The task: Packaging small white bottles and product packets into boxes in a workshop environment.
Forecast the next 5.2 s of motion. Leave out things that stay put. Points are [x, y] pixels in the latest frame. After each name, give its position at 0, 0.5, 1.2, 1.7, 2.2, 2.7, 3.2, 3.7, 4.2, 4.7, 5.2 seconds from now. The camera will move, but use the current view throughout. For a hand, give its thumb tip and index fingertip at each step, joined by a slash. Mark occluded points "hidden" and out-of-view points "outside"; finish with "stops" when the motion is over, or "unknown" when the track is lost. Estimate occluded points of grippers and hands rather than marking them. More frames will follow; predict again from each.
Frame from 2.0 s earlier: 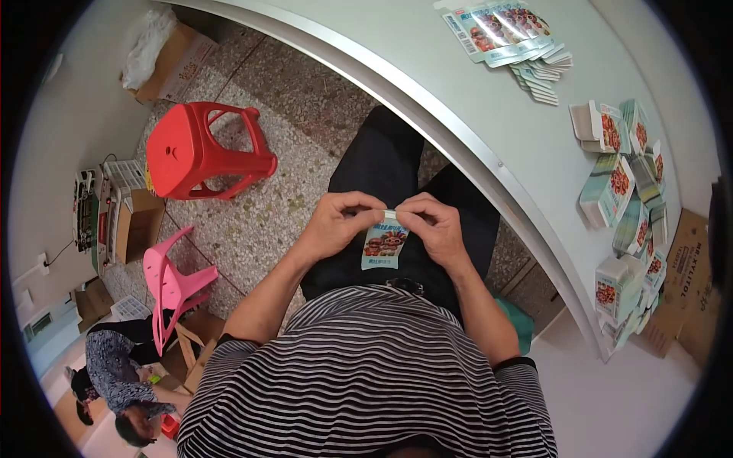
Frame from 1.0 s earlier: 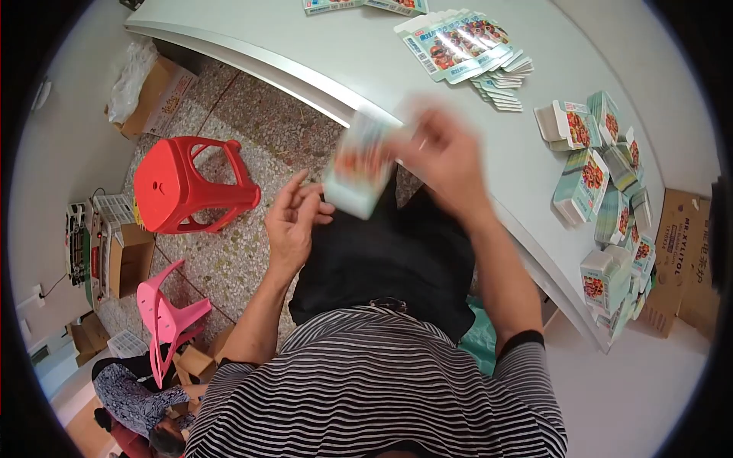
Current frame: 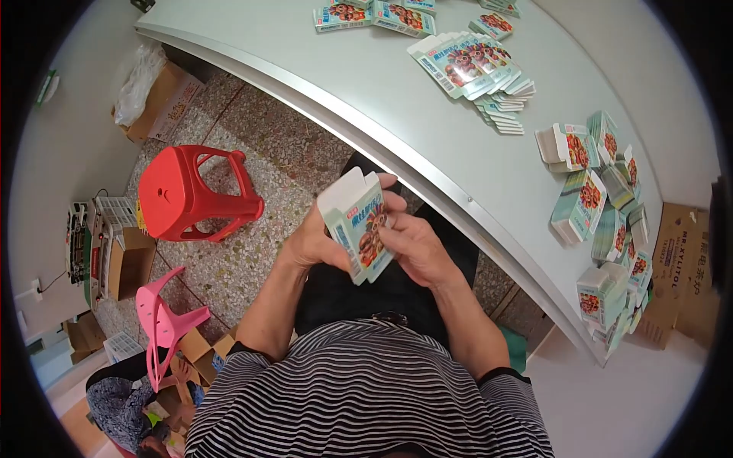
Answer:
mint-green printed carton: [360, 227] [367, 271] [368, 244] [369, 272] [369, 274] [367, 278] hidden hidden hidden hidden hidden
mint-green printed carton: [449, 65] [449, 65] [449, 65] [449, 65] [449, 65] [449, 65] [449, 65] [444, 66] [364, 235] [368, 269] [381, 243]
left hand: [345, 265]/[386, 175] [331, 292]/[392, 245] [363, 243]/[353, 209] [363, 256]/[363, 243] [359, 252]/[362, 247] [360, 263]/[363, 254] [346, 228]/[344, 212] [359, 220]/[355, 203] [341, 271]/[401, 186] [342, 305]/[399, 261] [377, 245]/[374, 196]
right hand: [383, 226]/[370, 227] [398, 271]/[357, 240] [382, 247]/[396, 213] [386, 260]/[388, 248] [387, 255]/[381, 248] [383, 268]/[379, 253] [463, 47]/[488, 34] [450, 73]/[470, 63] [405, 221]/[382, 210] [395, 280]/[357, 242] [391, 239]/[377, 230]

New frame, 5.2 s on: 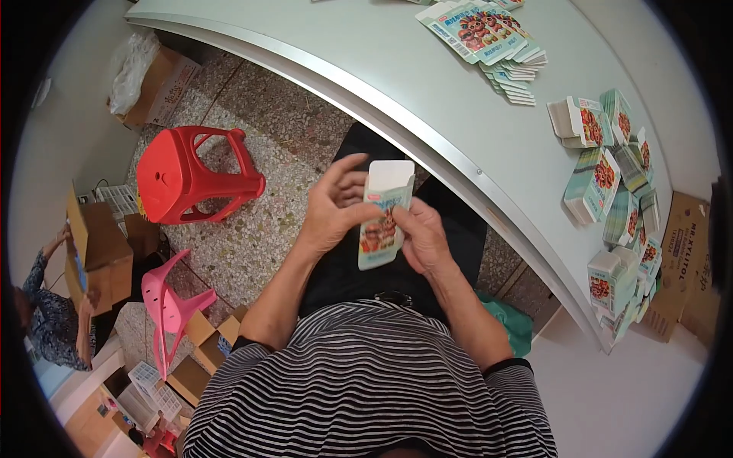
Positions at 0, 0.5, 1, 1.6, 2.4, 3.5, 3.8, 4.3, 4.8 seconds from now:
mint-green printed carton: [384, 218] [368, 229] [373, 248] [371, 253] [370, 256] hidden hidden hidden hidden
mint-green printed carton: [458, 31] [458, 31] [458, 31] [458, 31] [458, 31] [354, 181] [362, 218] [372, 211] [361, 223]
left hand: [380, 220]/[376, 167] [361, 220]/[353, 195] [361, 236]/[360, 221] [355, 232]/[359, 222] [353, 244]/[355, 219] [349, 226]/[366, 122] [342, 253]/[396, 177] [373, 214]/[355, 172] [359, 223]/[345, 199]
right hand: [394, 213]/[380, 204] [382, 226]/[391, 192] [387, 242]/[388, 226] [386, 230]/[380, 223] [380, 244]/[373, 226] [381, 173]/[367, 171] [395, 219]/[366, 202] [386, 214]/[376, 209] [375, 225]/[382, 190]

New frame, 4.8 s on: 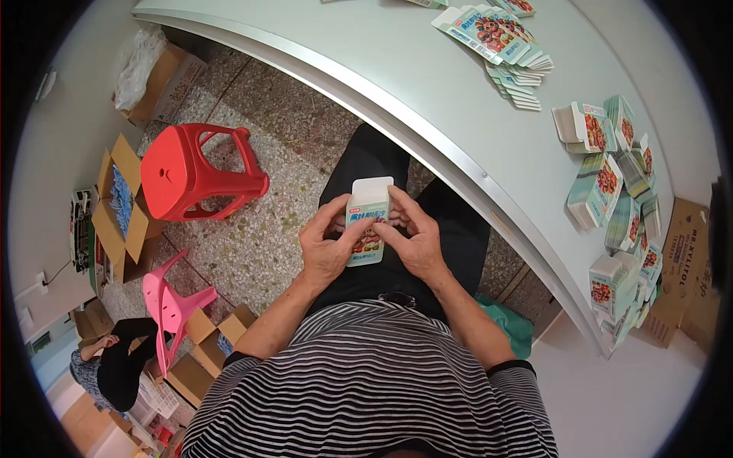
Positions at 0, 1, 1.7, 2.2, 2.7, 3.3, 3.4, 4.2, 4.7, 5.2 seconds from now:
mint-green printed carton: [368, 223] [367, 254] [363, 260] [362, 259] [362, 262] [361, 217] [360, 207] hidden hidden hidden
mint-green printed carton: [478, 33] [478, 33] [478, 33] [478, 33] [478, 33] [478, 33] [478, 33] [486, 30] [363, 198] [369, 241]
left hand: [365, 224]/[351, 199] [355, 232]/[359, 225] [352, 250]/[354, 240] [350, 242]/[355, 235] [351, 252]/[356, 239] [332, 200]/[333, 192] [327, 185]/[328, 175] [353, 164]/[345, 144] [356, 249]/[395, 161] [330, 263]/[399, 221]
right hand: [380, 226]/[389, 192] [388, 230]/[381, 224] [381, 247]/[372, 236] [381, 241]/[371, 234] [381, 246]/[372, 237] [370, 201]/[359, 187] [369, 186]/[358, 172] [496, 32]/[511, 33] [400, 191]/[381, 180] [394, 247]/[366, 214]

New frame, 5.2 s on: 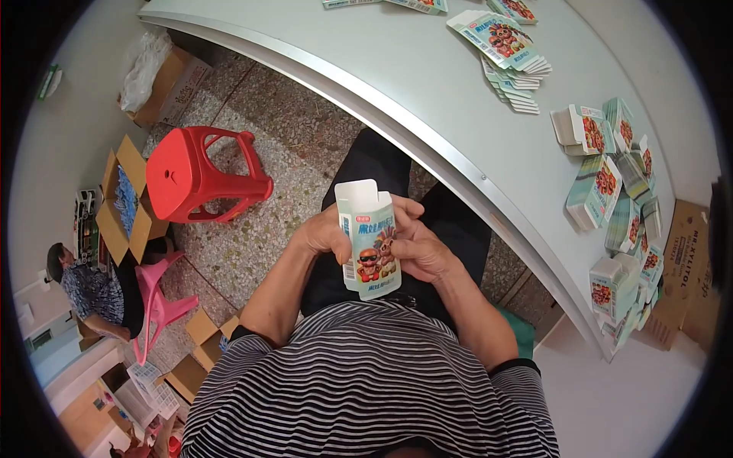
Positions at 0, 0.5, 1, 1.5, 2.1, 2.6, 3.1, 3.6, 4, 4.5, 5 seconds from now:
mint-green printed carton: [370, 242] [375, 251] [370, 227] [373, 236] [375, 251] [374, 257] [374, 260] [371, 261] [381, 208] hidden hidden
mint-green printed carton: [493, 38] [493, 38] [493, 38] [493, 38] [493, 38] [493, 38] [493, 38] [493, 38] [493, 38] [492, 35] [366, 184]
left hand: [332, 262]/[399, 222] [357, 264]/[410, 210] [362, 220]/[356, 198] [366, 234]/[360, 213] [362, 229]/[363, 219] [361, 237]/[365, 230] [362, 252]/[365, 241] [362, 252]/[363, 241] [343, 224]/[333, 194] [352, 219]/[350, 203] [371, 246]/[387, 132]
right hand: [394, 248]/[367, 216] [394, 255]/[362, 228] [374, 232]/[367, 220] [383, 234]/[387, 207] [392, 230]/[388, 221] [389, 231]/[381, 229] [388, 248]/[382, 235] [380, 249]/[375, 237] [409, 188]/[406, 165] [489, 49]/[516, 31] [401, 179]/[392, 172]

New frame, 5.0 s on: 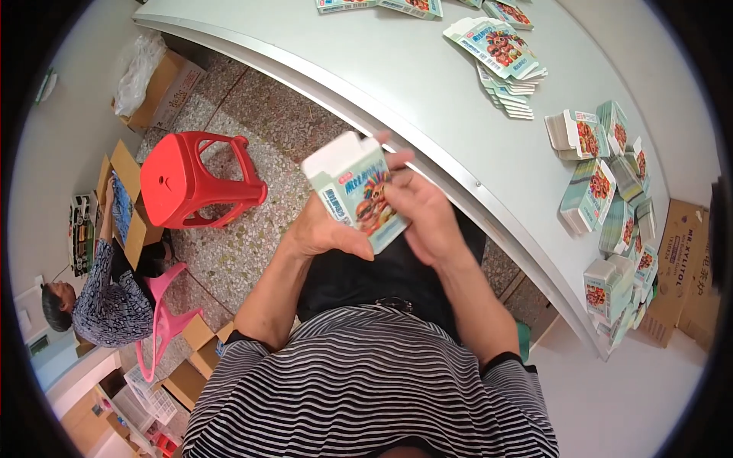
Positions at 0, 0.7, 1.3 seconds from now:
mint-green printed carton: [360, 195] [370, 242] [363, 226]
left hand: [366, 257]/[380, 141] [358, 284]/[397, 227] [360, 223]/[355, 194]
right hand: [394, 188]/[385, 181] [392, 257]/[370, 211] [376, 227]/[369, 229]

